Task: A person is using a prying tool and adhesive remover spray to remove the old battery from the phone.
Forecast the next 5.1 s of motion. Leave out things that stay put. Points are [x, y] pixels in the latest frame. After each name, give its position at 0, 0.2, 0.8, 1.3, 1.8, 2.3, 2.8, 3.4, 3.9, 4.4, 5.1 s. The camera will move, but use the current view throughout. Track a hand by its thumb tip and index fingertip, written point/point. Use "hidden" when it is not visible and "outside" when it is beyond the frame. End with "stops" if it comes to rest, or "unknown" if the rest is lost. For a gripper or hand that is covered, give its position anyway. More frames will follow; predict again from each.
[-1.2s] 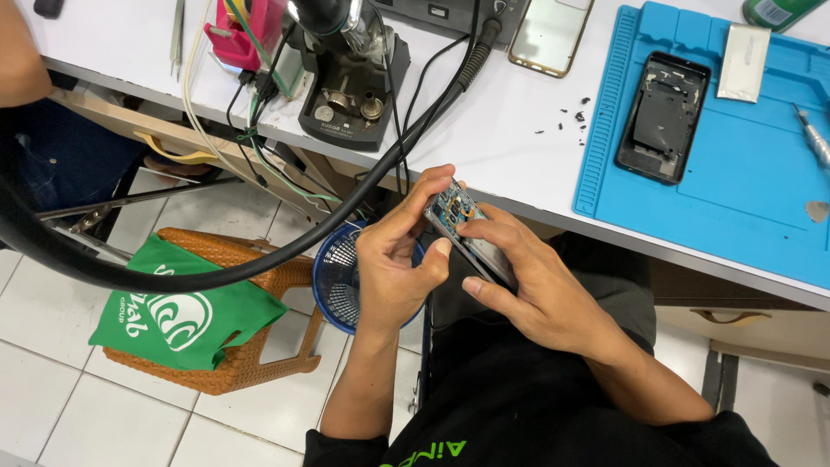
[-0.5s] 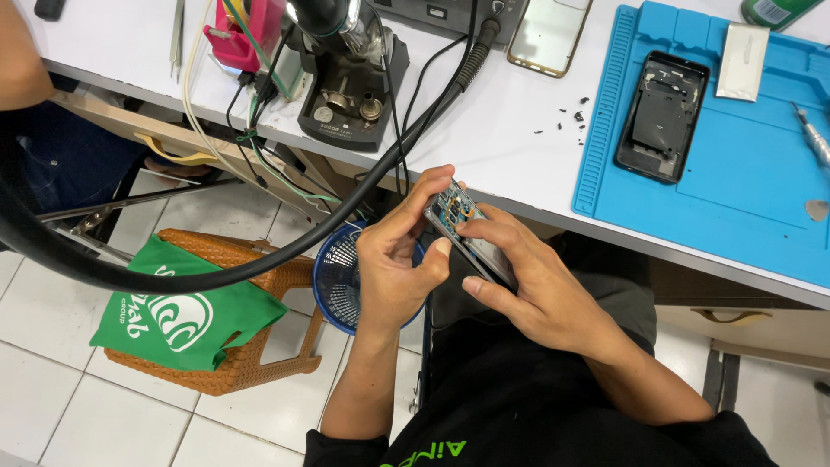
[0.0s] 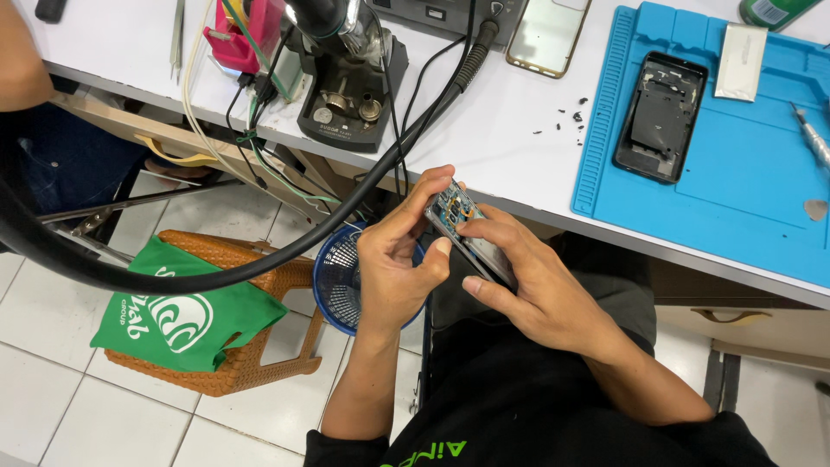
opened smartphone with exposed battery: [472, 239] [473, 239] [499, 225] [536, 213] [621, 213] [688, 263] [659, 185] [668, 177] [748, 258] [741, 240] [746, 237]
black charging cable: hidden hidden hidden [553, 297] [634, 331] [709, 361] [708, 272] [727, 290] hidden hidden hidden
left hand: [444, 242]/[447, 181] [444, 242]/[447, 181] [443, 252]/[417, 156] [457, 219]/[455, 215] [609, 257]/[611, 262] [668, 265]/[677, 251] [644, 207]/[643, 198] [655, 192]/[654, 186] [731, 284]/[728, 273] [730, 272]/[732, 270] [733, 256]/[727, 260]
right hand: [469, 283]/[461, 230] [469, 282]/[462, 228] [536, 253]/[509, 195] [538, 261]/[533, 202] [592, 260]/[673, 190] [787, 282]/[789, 249] [699, 275]/[705, 257] [711, 297]/[709, 281] [796, 248]/[791, 246] [779, 213]/[772, 219] [788, 210]/[783, 203]

